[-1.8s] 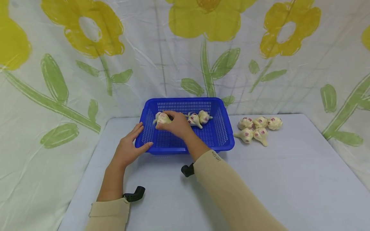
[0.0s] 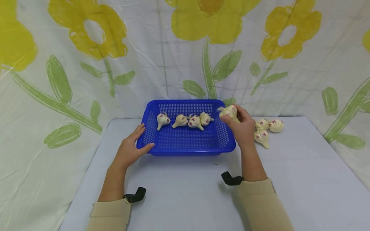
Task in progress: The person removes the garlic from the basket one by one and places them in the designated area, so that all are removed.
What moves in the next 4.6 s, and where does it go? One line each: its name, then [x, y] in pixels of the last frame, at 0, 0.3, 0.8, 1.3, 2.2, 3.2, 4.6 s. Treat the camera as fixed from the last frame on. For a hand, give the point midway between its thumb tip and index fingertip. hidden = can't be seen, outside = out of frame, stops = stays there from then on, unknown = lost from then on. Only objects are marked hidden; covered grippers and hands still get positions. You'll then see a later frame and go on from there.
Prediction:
white garlic bulb with purple marks: [229, 113] [253, 116] [280, 122] [284, 133] [278, 135] stops
right hand: [226, 110] [250, 113] [278, 118] [282, 129] [280, 132] [281, 133] [278, 132]

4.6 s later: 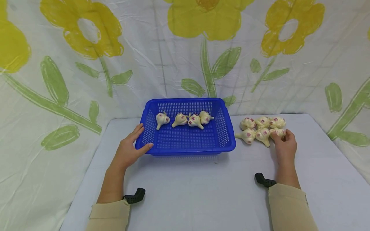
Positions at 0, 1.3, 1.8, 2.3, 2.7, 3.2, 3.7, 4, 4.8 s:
white garlic bulb with purple marks: [205, 117] [205, 117] [205, 117] [205, 117] [205, 117] [204, 122] [204, 124] [203, 122] [202, 107]
right hand: [279, 130] [288, 122] [248, 93] [200, 91] [193, 106] [198, 118] [198, 122] [197, 120] [198, 106]

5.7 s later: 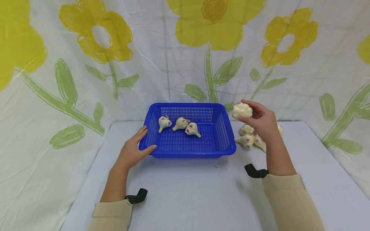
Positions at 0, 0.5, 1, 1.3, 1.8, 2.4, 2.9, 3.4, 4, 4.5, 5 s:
white garlic bulb with purple marks: [242, 111] [275, 118] [289, 125] [298, 129] [299, 137] [295, 141] [291, 142] stops
right hand: [238, 109] [274, 116] [290, 122] [299, 126] [300, 135] [295, 141] [291, 142] stops

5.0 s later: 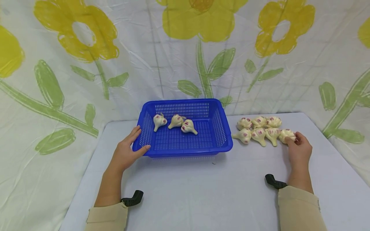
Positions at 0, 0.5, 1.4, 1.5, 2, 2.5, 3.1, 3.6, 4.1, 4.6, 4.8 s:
right hand: [290, 134] [294, 133] [294, 127] [291, 124] [248, 103] [199, 103] [186, 108] [185, 116] [183, 124] [183, 128] [183, 130]

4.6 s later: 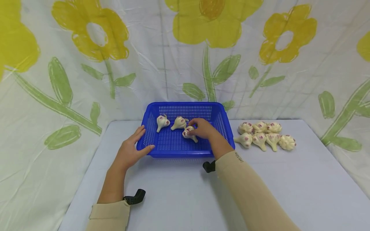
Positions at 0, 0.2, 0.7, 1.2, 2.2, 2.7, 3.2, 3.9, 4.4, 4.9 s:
white garlic bulb with purple marks: [189, 133] [189, 134] [189, 133] [189, 133] [189, 131] [190, 130] [190, 129] [190, 129] [189, 128] [189, 125]

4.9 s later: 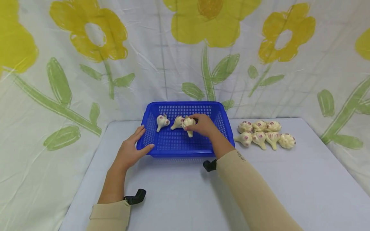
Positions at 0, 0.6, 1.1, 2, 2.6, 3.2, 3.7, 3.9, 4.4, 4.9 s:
white garlic bulb with purple marks: [188, 125] [188, 123] [189, 120] [200, 118] [218, 122] [227, 124] [231, 123] [236, 123] [250, 123] [259, 129]
right hand: [184, 123] [183, 121] [184, 117] [196, 115] [215, 119] [224, 122] [229, 121] [235, 120] [248, 120] [254, 126]

